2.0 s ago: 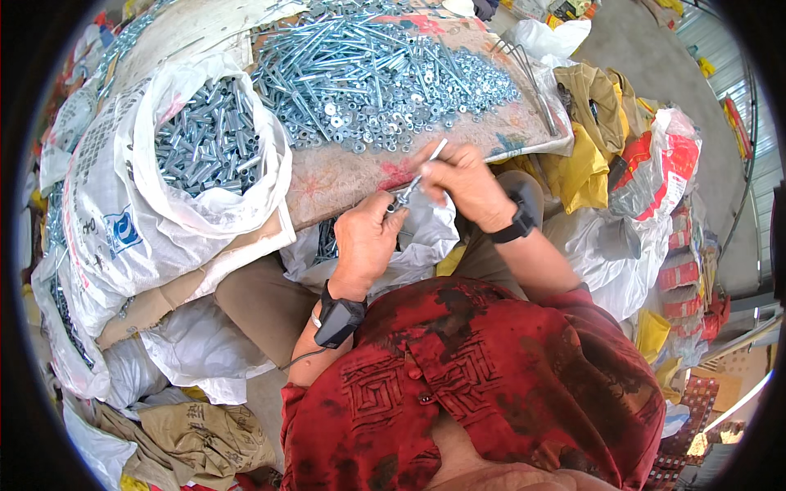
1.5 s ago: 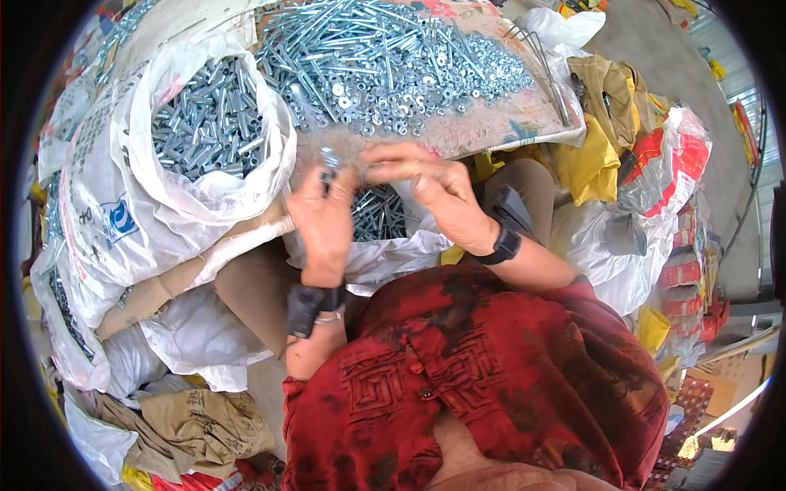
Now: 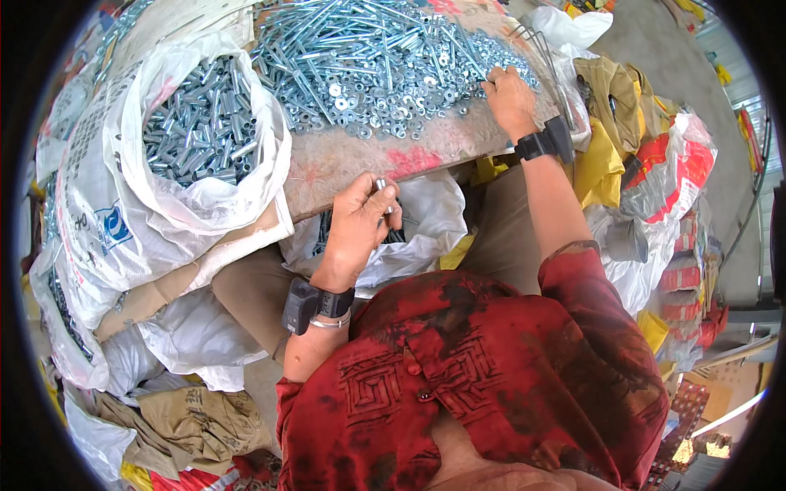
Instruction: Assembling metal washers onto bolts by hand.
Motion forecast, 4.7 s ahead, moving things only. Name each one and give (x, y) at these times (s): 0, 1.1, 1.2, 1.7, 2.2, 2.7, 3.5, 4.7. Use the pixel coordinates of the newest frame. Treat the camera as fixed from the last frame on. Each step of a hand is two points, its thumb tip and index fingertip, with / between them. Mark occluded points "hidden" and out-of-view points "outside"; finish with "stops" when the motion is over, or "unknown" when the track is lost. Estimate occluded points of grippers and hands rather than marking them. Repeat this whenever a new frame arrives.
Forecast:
long silver bolt: hidden (346, 179) (355, 186) (367, 160) (379, 165) (391, 171) (420, 188) (436, 174)
handful of short metal sleeves: (382, 190) (338, 206) (353, 215) hidden hidden hidden hidden hidden
small metal washer: hidden hidden hidden hidden hidden hidden (427, 132) (417, 198)
left hand: (393, 189)/(396, 196) (325, 171)/(347, 173) (350, 177)/(368, 184) (393, 187)/(401, 192) (402, 191)/(403, 196) (410, 198)/(407, 206) (429, 224)/(418, 234) (415, 219)/(409, 211)
right hand: (484, 85)/(494, 82) (416, 204)/(416, 213) (395, 213)/(405, 226) (453, 114)/(446, 106) (467, 108)/(459, 102) (438, 130)/(445, 121) (437, 134)/(431, 124) (467, 142)/(453, 137)

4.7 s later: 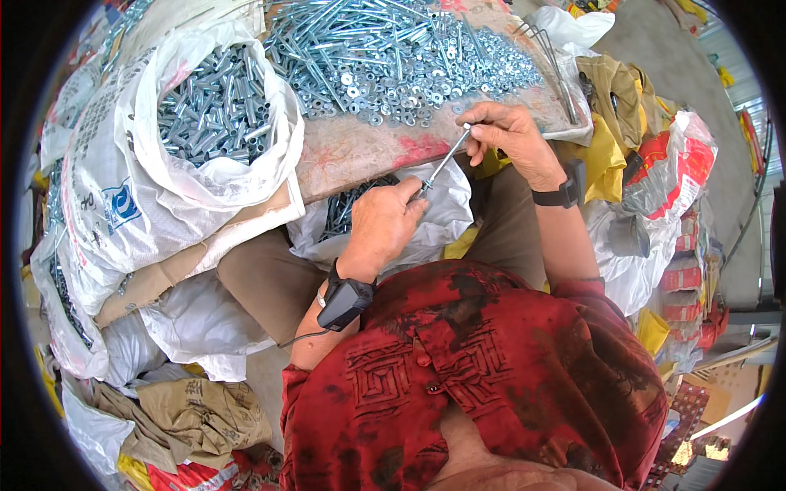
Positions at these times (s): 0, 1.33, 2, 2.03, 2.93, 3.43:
handful of short metal sleeves: hidden hidden (332, 194) (333, 195) (396, 178) hidden
small metal washer: (425, 185) (411, 170) hidden hidden hidden hidden
left hand: (423, 206)/(416, 197) (407, 186)/(393, 185) (347, 164)/(351, 165) (334, 163)/(340, 161) (397, 163)/(406, 158) (409, 180)/(417, 176)
right hand: (474, 130)/(460, 125) (417, 137)/(422, 153) (443, 126)/(444, 129) (451, 109)/(452, 111) (517, 97)/(520, 96) (504, 137)/(502, 128)

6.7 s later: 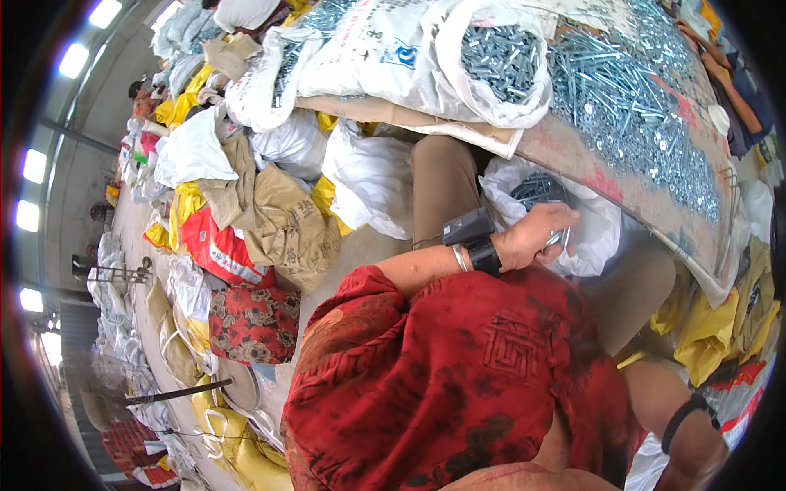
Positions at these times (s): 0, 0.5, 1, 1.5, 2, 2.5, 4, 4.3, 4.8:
long silver bolt: hidden (625, 243) (582, 183) (584, 176) (584, 183) (589, 195) (595, 198) (603, 202) (615, 227)
handful of short metal sleeves: (559, 237) (591, 186) hidden hidden hidden hidden hidden hidden hidden
small metal washer: hidden hidden hidden hidden hidden hidden (580, 215) (586, 217) (589, 237)
left hand: (573, 211)/(574, 230) (592, 168)/(601, 183) (595, 194)/(596, 201) (591, 200)/(590, 210) (591, 202)/(586, 212) (594, 218)/(586, 226) (579, 228)/(576, 227) (580, 233)/(580, 230) (578, 248)/(583, 245)
right hand: outside/(667, 484) (633, 273)/(629, 270) (591, 202)/(614, 189) (633, 182)/(631, 172) (626, 182)/(632, 183) (644, 191)/(648, 195) (668, 202)/(673, 200) (670, 197)/(676, 199) (644, 208)/(640, 206)

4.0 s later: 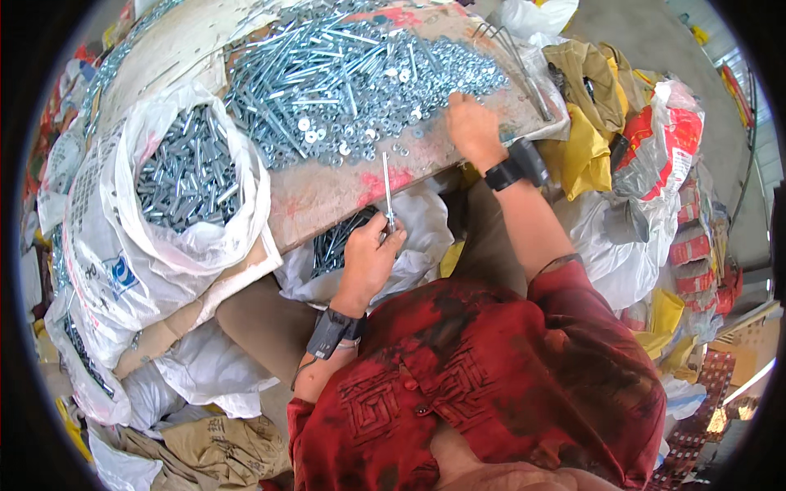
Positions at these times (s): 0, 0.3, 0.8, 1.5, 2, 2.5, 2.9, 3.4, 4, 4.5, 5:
long silver bolt: (388, 191) (399, 187) (433, 204) (427, 212) (394, 188) (393, 189) (415, 188) (414, 188) hidden hidden hidden
handful of short metal sleeves: hidden hidden hidden hidden hidden hidden hidden hidden (307, 241) (368, 238) (365, 226)
small metal washer: (391, 221) (397, 217) (418, 232) (420, 235) (403, 221) (386, 207) (399, 214) (402, 217) hidden hidden hidden
left hand: (401, 233)/(398, 234) (406, 236)/(403, 233) (418, 252)/(419, 242) (426, 259)/(430, 247) (405, 233)/(397, 225) (395, 226)/(379, 229) (402, 231)/(385, 235) (403, 231)/(385, 234) (307, 209)/(316, 200) (376, 220)/(385, 218) (354, 206)/(375, 195)
right hand: (454, 112)/(456, 105) (452, 106)/(459, 102) (445, 163)/(439, 163) (431, 186)/(440, 164) (376, 221)/(370, 205) (411, 174)/(391, 179) (396, 183)/(400, 192) (392, 187)/(403, 200) (406, 148)/(410, 151) (448, 76)/(456, 77) (465, 131)/(467, 126)

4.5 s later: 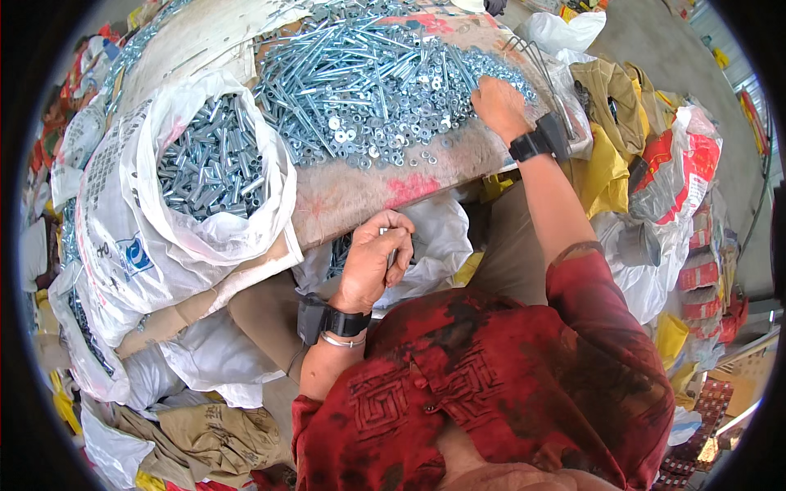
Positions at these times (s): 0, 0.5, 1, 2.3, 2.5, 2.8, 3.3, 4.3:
long silver bolt: hidden (470, 174) (447, 183) (384, 200) (379, 200) (382, 201) (428, 215) (407, 196)
handful of short metal sleeves: (389, 245) (388, 234) (386, 227) hidden hidden hidden hidden hidden
small metal washer: hidden hidden hidden hidden hidden hidden (448, 187) (406, 224)
left hand: (399, 228)/(408, 227) (379, 213)/(400, 204) (378, 223)/(393, 201) (412, 227)/(413, 228) (409, 227)/(409, 226) (411, 224)/(413, 230) (412, 246)/(402, 241) (416, 239)/(411, 237)
right hand: (476, 89)/(483, 91) (492, 147)/(494, 143) (514, 158)/(502, 154) (431, 152)/(437, 148) (442, 141)/(446, 140) (446, 142)/(454, 133) (457, 182)/(454, 183) (448, 126)/(461, 121)

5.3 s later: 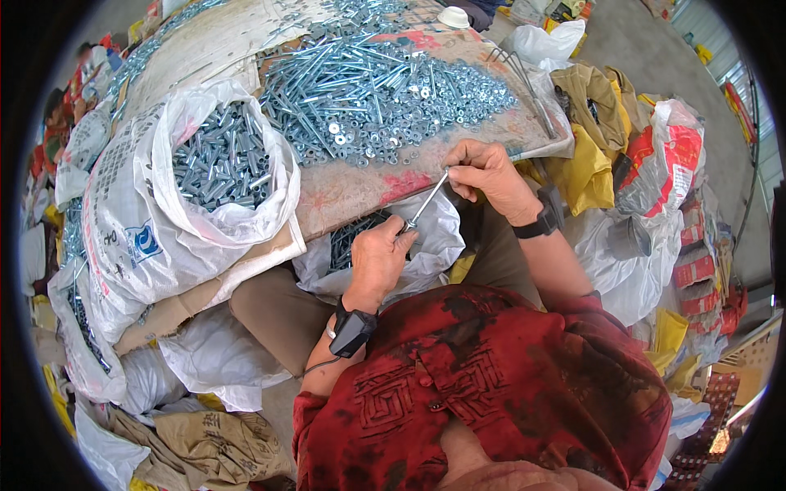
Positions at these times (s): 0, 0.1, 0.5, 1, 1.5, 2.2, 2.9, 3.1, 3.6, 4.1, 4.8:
long silver bolt: (427, 200) (430, 199) (407, 202) (405, 183) (424, 208) (411, 229) hidden hidden hidden hidden hidden
long silver bolt: hidden hidden hidden hidden hidden hidden hidden hidden (453, 156) (405, 190) hidden
small metal washer: (410, 225) (414, 226) (405, 217) (394, 207) hidden hidden hidden hidden hidden hidden hidden
left hand: (415, 235)/(400, 235) (419, 238)/(404, 237) (403, 219)/(398, 218) (400, 222)/(385, 226) (403, 236)/(397, 228) (398, 248)/(391, 243) (396, 235)/(395, 226) (399, 228)/(400, 217) (353, 197)/(371, 177) (354, 204)/(367, 190) (397, 240)/(393, 225)
right hand: (450, 175)/(449, 176) (444, 189)/(436, 187) (386, 216)/(362, 205) (431, 168)/(419, 177) (418, 211)/(417, 215) (414, 223)/(430, 221) (462, 89)/(473, 92) (459, 98)/(470, 99) (450, 146)/(455, 142) (433, 202)/(432, 196) (350, 259)/(338, 215)

